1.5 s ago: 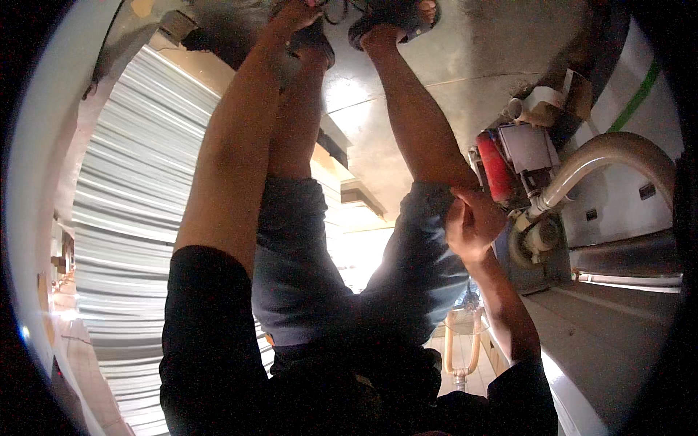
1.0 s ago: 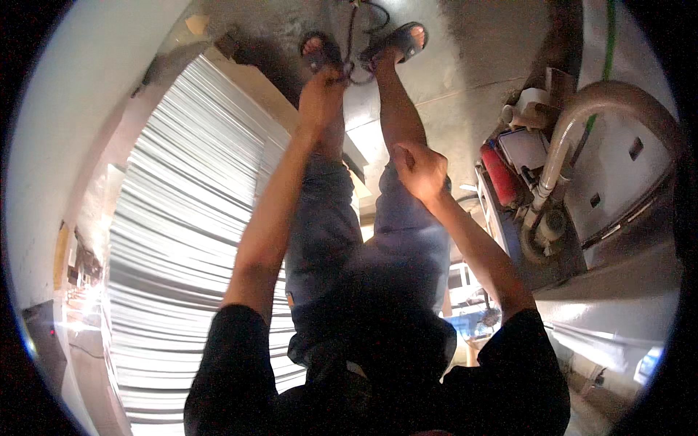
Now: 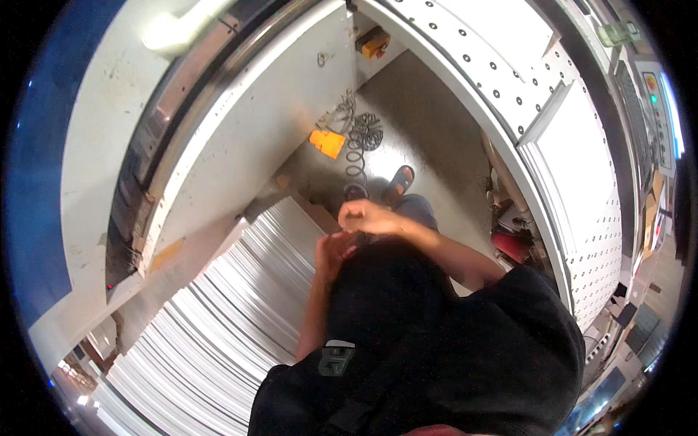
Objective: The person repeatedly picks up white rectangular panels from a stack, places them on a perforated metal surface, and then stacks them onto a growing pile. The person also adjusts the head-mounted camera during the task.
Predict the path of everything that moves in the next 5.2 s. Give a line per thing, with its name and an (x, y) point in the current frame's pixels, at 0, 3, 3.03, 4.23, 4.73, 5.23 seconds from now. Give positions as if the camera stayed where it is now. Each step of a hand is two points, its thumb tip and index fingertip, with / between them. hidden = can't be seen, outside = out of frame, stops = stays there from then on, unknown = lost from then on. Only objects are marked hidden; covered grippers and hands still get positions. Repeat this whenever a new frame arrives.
black air blow gun: hidden hidden hidden (336, 131) (315, 190) (313, 191)
black coiled air hose: (359, 147) (334, 232) (345, 224) (467, 238) (410, 189) (387, 176)
right hand: (344, 224)/(342, 225) (455, 88)/(445, 104) (467, 91)/(456, 106) (605, 240)/(574, 242) (490, 128)/(475, 132) (409, 116)/(402, 118)

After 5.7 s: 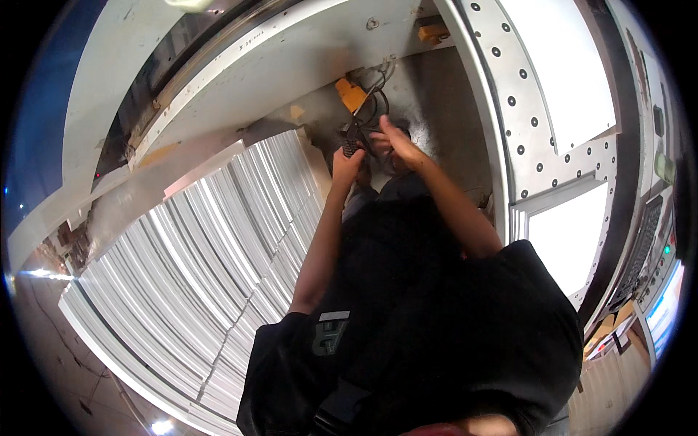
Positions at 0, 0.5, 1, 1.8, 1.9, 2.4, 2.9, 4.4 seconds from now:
black air blow gun: (350, 135) (389, 115) (399, 131) (427, 149) (423, 155) (423, 169) hidden (197, 158)
black coiled air hose: (373, 114) (345, 126) (360, 129) (355, 111) (362, 107) (350, 110) (407, 136) (338, 199)
left hand: (362, 148)/(361, 147) (367, 143)/(354, 133) (372, 148)/(370, 138) (342, 133)/(341, 123) (351, 133)/(349, 123) (339, 119)/(334, 107) (347, 134)/(348, 126) (215, 163)/(204, 117)
right hand: (381, 119)/(380, 124) (386, 119)/(387, 121) (393, 138)/(403, 129) (424, 147)/(432, 144) (422, 153)/(428, 148) (425, 169)/(427, 167) (436, 212)/(440, 213) (404, 201)/(410, 191)

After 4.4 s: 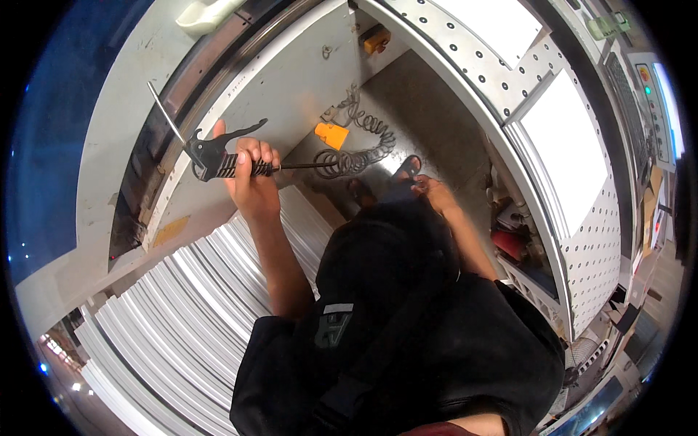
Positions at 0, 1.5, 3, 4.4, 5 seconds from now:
black air blow gun: (218, 159) (193, 20) (394, 49) outside (581, 46)
black coiled air hose: (354, 159) (368, 72) hidden (449, 61) (458, 120)
left hand: (237, 154)/(219, 125) (215, 7)/(206, 5) (410, 73)/(379, 22) outside (426, 44)/(405, 21)
right hand: (415, 188)/(416, 179) (484, 138)/(478, 120) (367, 91)/(362, 57) (487, 130)/(488, 101) (576, 80)/(558, 58)

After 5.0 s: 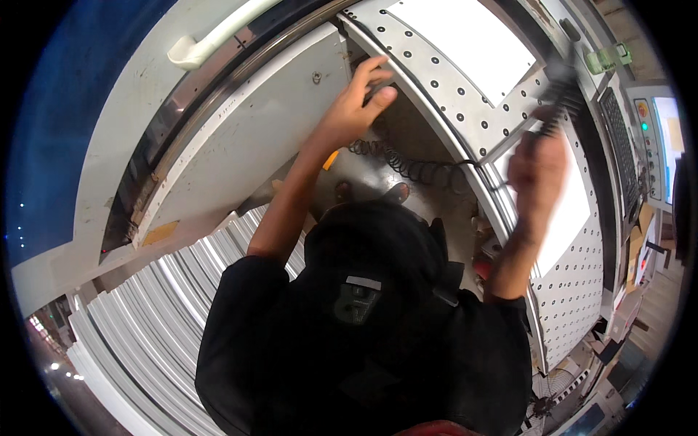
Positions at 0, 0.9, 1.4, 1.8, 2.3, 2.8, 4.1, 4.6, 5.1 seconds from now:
black air blow gun: (560, 93) hidden hidden (427, 171) (351, 163) (275, 158) (178, 33) (212, 9) outside
black coiled air hose: (414, 169) (403, 198) (322, 164) (278, 138) (406, 81) (361, 176) (338, 118) (349, 110) (364, 106)
left hand: (394, 90)/(382, 62) (393, 202)/(406, 180) (346, 162)/(346, 163) (265, 153)/(264, 148) (366, 133)/(381, 126) (241, 140)/(219, 115) (207, 13)/(205, 2) outside outside

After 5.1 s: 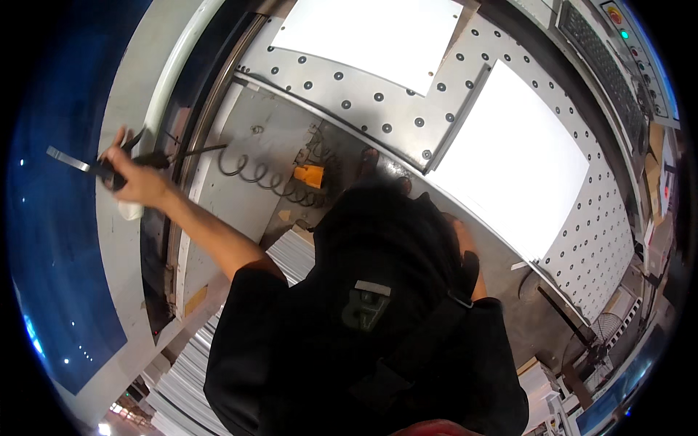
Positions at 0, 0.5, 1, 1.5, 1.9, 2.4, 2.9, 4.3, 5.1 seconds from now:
black air blow gun: (122, 167) (193, 108) (75, 159) (112, 130) (134, 97) (91, 78) (115, 124) (152, 106) (152, 106)
black coiled air hose: (273, 180) (317, 160) (284, 117) (263, 138) (262, 137) (280, 96) (267, 106) (275, 122) (275, 122)
white panel with corner holes: (376, 35) (376, 35) (376, 35) (376, 35) (376, 35) (376, 35) (376, 35) (377, 22) (535, 188)
left hand: (112, 147)/(117, 143) (156, 93)/(182, 69) (36, 192)/(39, 153) (106, 107)/(108, 111) (130, 76)/(139, 80) (58, 116)/(74, 68) (85, 132)/(99, 108) (296, 48)/(285, 32) (446, 138)/(451, 105)
right hand: (439, 222)/(438, 214) (438, 218)/(438, 209) (439, 208)/(435, 198) (441, 202)/(436, 190) (433, 193)/(427, 183) (429, 195)/(424, 185) (423, 197)/(420, 186) (416, 77)/(434, 78) (532, 267)/(528, 250)

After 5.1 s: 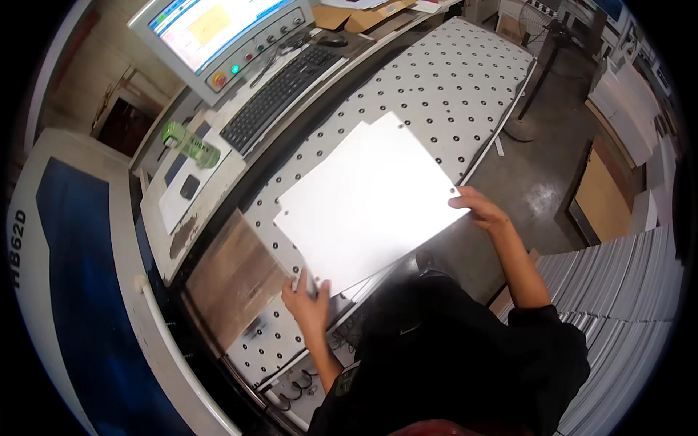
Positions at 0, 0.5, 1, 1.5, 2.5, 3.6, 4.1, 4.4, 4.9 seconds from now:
white panel with corner holes: (371, 205) (445, 142) (466, 117) (462, 112) stops
plain white panel: (327, 163) (327, 163) (327, 163) (327, 163) (322, 253) (194, 310) stops
left hand: (328, 282)/(305, 271) (442, 213)/(433, 185) (383, 205)/(372, 185) (284, 290)/(254, 294) (247, 318)/(232, 314) (236, 323)/(226, 345) (226, 344)/(217, 352) stops
right hand: (452, 196)/(439, 196) (495, 165)/(499, 158) (473, 151)/(492, 136) (438, 163)/(438, 143) (375, 220)/(372, 198) (244, 319)/(229, 309) (230, 334)/(219, 323) (230, 334)/(216, 322) (232, 332)/(216, 311)

